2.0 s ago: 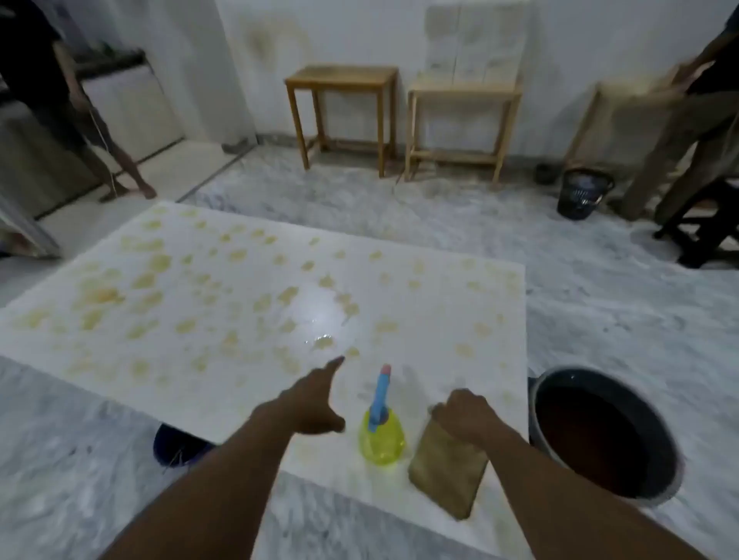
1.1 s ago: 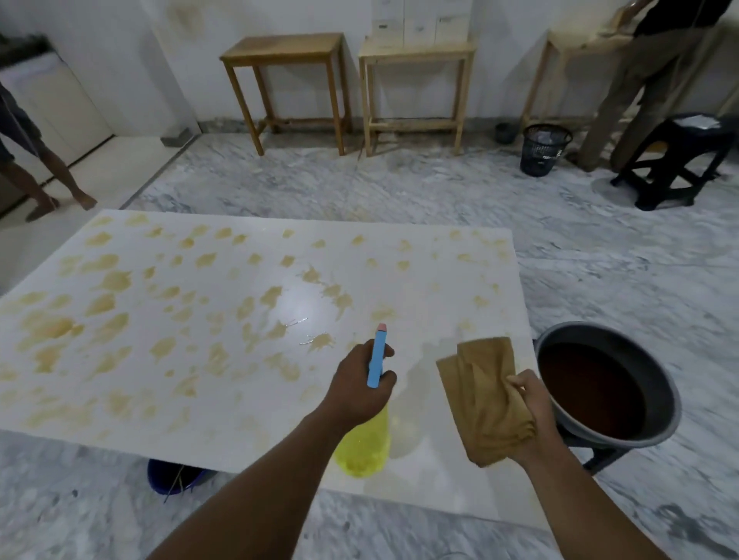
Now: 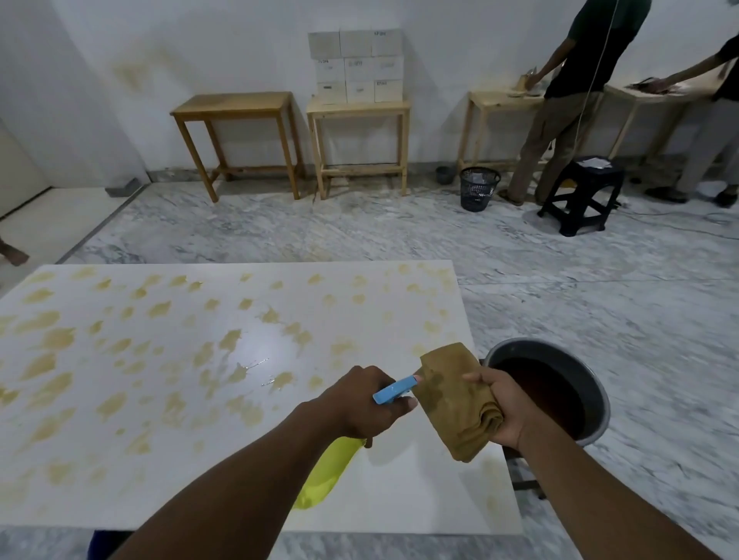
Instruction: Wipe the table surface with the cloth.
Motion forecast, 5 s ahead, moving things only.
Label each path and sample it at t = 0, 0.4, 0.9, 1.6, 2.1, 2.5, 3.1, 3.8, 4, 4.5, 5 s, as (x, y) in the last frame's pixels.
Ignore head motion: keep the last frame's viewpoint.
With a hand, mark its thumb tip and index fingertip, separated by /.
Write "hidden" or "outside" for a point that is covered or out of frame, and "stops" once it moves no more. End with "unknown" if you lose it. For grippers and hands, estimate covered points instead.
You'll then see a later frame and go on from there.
yellow spray bottle with blue nozzle: (342, 448) (370, 375) (393, 301) (381, 309) (375, 336) (357, 413) (304, 464) (301, 334) (295, 333) (267, 379) (175, 530)
folded brown cloth: (457, 400) (473, 334) (429, 258) (413, 270) (419, 298) (421, 375) (411, 452) (356, 271) (363, 292) (347, 353) (318, 482)
left hand: (414, 399)/(384, 414) (417, 321)/(396, 340) (412, 257)/(405, 265) (399, 267)/(392, 279) (396, 288)/(388, 300) (387, 346)/(378, 362) (350, 378)/(338, 397) (329, 286)/(323, 299) (324, 286)/(317, 299) (305, 324)/(296, 337) (236, 431)/(221, 451)
right hand: (463, 380)/(447, 383) (462, 315)/(460, 325) (434, 263)/(422, 259) (404, 281)/(394, 269) (412, 314)/(399, 301) (412, 398)/(394, 376) (412, 423)/(403, 441) (364, 276)/(354, 272) (354, 305)/(349, 299) (337, 371)/(327, 352) (302, 532)/(288, 500)

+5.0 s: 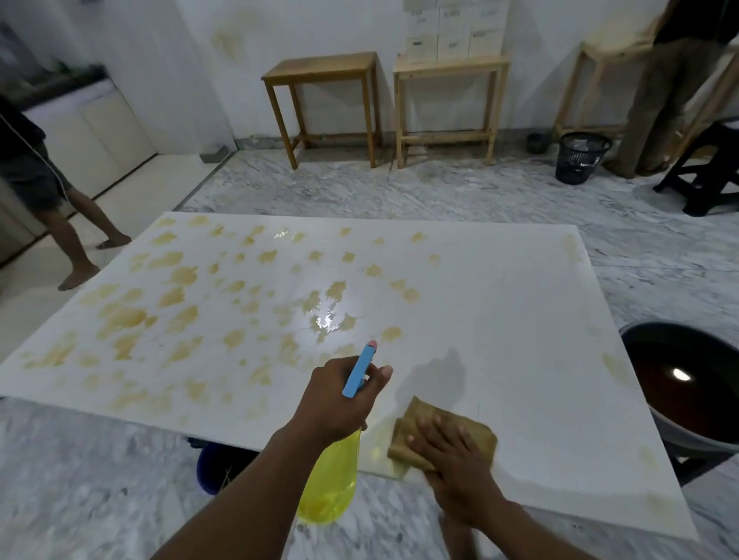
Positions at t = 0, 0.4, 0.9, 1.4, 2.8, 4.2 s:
yellow spray bottle with blue nozzle: (336, 453) (348, 355) (345, 298) (321, 332) (269, 297) (99, 484)
folded brown cloth: (442, 438) (446, 317) (429, 250) (410, 299) (351, 240) (290, 409)
left hand: (389, 366)/(374, 385) (397, 293)/(383, 311) (380, 254)/(371, 268) (361, 281)/(352, 295) (305, 251)/(300, 266) (174, 394)/(157, 414)
right hand: (429, 483)/(409, 450) (446, 303)/(439, 312) (418, 262)/(415, 249) (396, 317)/(389, 299) (355, 247)/(350, 245) (296, 382)/(280, 394)

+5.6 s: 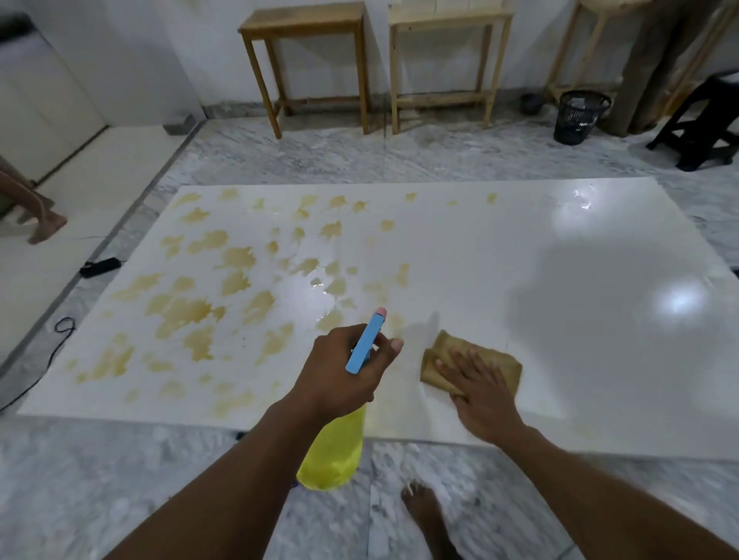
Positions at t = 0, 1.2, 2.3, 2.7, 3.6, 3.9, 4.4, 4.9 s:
yellow spray bottle with blue nozzle: (339, 423) (298, 252) (201, 434) (247, 286) (234, 275) (189, 360) (110, 441) (178, 273)
folded brown cloth: (470, 367) (389, 218) (361, 370) (364, 232) (343, 247) (336, 316) (299, 346) (304, 204)
left hand: (400, 339)/(382, 355) (334, 204)/(325, 220) (269, 343)/(253, 359) (292, 228)/(282, 243) (275, 228)/(267, 240) (242, 293)/(235, 304) (181, 349)/(168, 365) (221, 217)/(217, 232)
right hand: (456, 395)/(440, 370) (379, 230)/(371, 221) (368, 371)/(362, 363) (359, 223)/(361, 231) (328, 264)/(326, 250) (316, 344)/(313, 321) (303, 338)/(304, 346) (301, 201)/(296, 203)

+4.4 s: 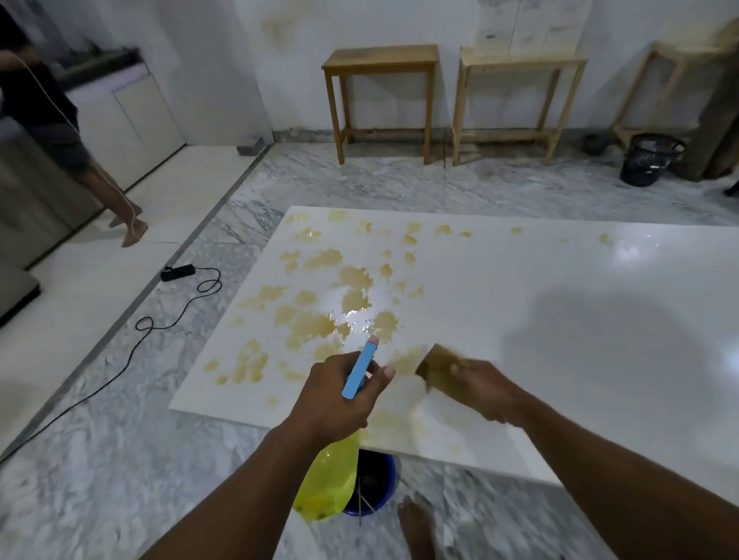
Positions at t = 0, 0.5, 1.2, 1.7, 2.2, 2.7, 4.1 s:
yellow spray bottle with blue nozzle: (334, 450) (348, 291) (339, 289) (288, 419) (287, 389) (307, 280) (187, 424)
folded brown cloth: (445, 372) (428, 232) (406, 254) (403, 364) (398, 341) (361, 225) (345, 365)
left hand: (392, 367)/(375, 382) (385, 242)/(375, 255) (372, 247)/(365, 259) (342, 351)/(331, 362) (337, 323)/(327, 335) (341, 236)/(335, 249) (254, 352)/(245, 364)
right hand: (453, 364)/(447, 372) (427, 229)/(419, 230) (396, 265)/(389, 256) (391, 388)/(380, 366) (400, 317)/(394, 334) (367, 226)/(363, 229) (346, 347)/(344, 359)

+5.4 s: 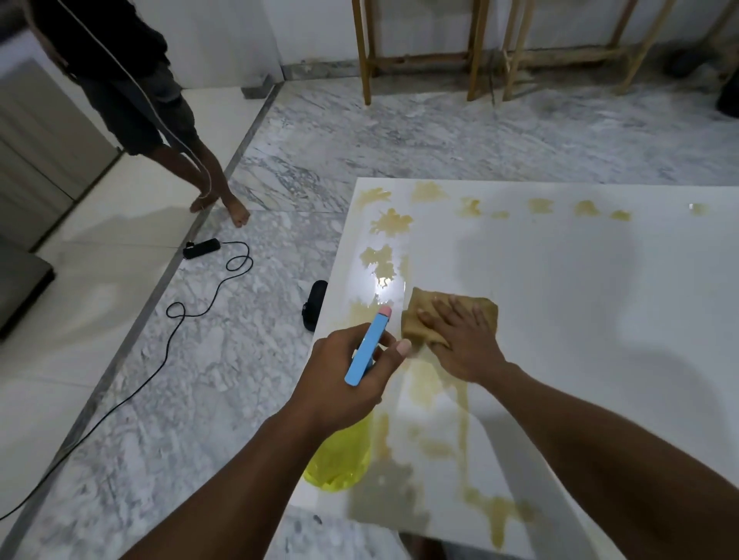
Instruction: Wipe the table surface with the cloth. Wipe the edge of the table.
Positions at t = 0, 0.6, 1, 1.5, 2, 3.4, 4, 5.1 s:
yellow spray bottle with blue nozzle: (346, 427) outside (302, 509) (272, 404) (275, 355) outside (210, 412) (174, 323)
folded brown cloth: (448, 319) (427, 441) (436, 377) (424, 238) (391, 220) (362, 443) (371, 339) (310, 319)
left hand: (405, 340)/(391, 355) outside (393, 432)/(347, 450) (345, 324)/(320, 344) (329, 287)/(316, 307) (225, 553)/(208, 555) (292, 351)/(269, 359) (241, 313)/(227, 309)
right hand: (433, 341)/(421, 310) (436, 457)/(427, 440) (447, 348)/(426, 360) (421, 230)/(414, 242) (374, 236)/(374, 217) (369, 422)/(363, 435) (389, 303)/(364, 315) (333, 297)/(319, 296)

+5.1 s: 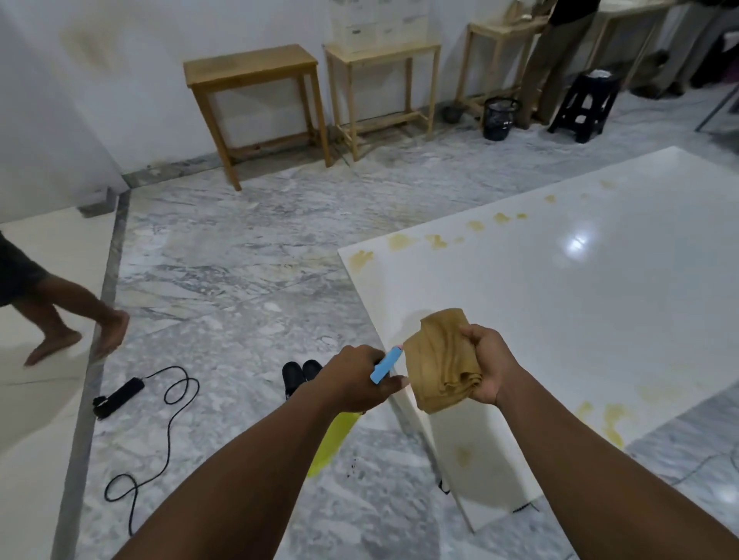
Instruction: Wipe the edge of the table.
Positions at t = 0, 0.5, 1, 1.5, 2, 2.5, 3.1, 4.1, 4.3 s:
yellow spray bottle with blue nozzle: (342, 423) (343, 380) (298, 301) (300, 295) (312, 315) (337, 377) (377, 507) (315, 415) (296, 363)
folded brown cloth: (441, 359) (440, 339) (363, 225) (364, 256) (373, 274) (411, 341) (489, 488) (393, 362) (373, 307)
left hand: (407, 377)/(380, 384) (396, 323)/(373, 337) (336, 266)/(321, 280) (336, 266)/(324, 277) (349, 288)/(338, 293) (382, 343)/(366, 351) (441, 462)/(417, 465) (370, 382)/(345, 386) (343, 332)/(326, 337)
right hand: (457, 332)/(432, 340) (440, 326)/(434, 328) (362, 235)/(365, 223) (342, 255)/(348, 244) (352, 271)/(358, 256) (386, 337)/(391, 315) (467, 477)/(463, 441) (407, 332)/(383, 341) (372, 279)/(364, 290)

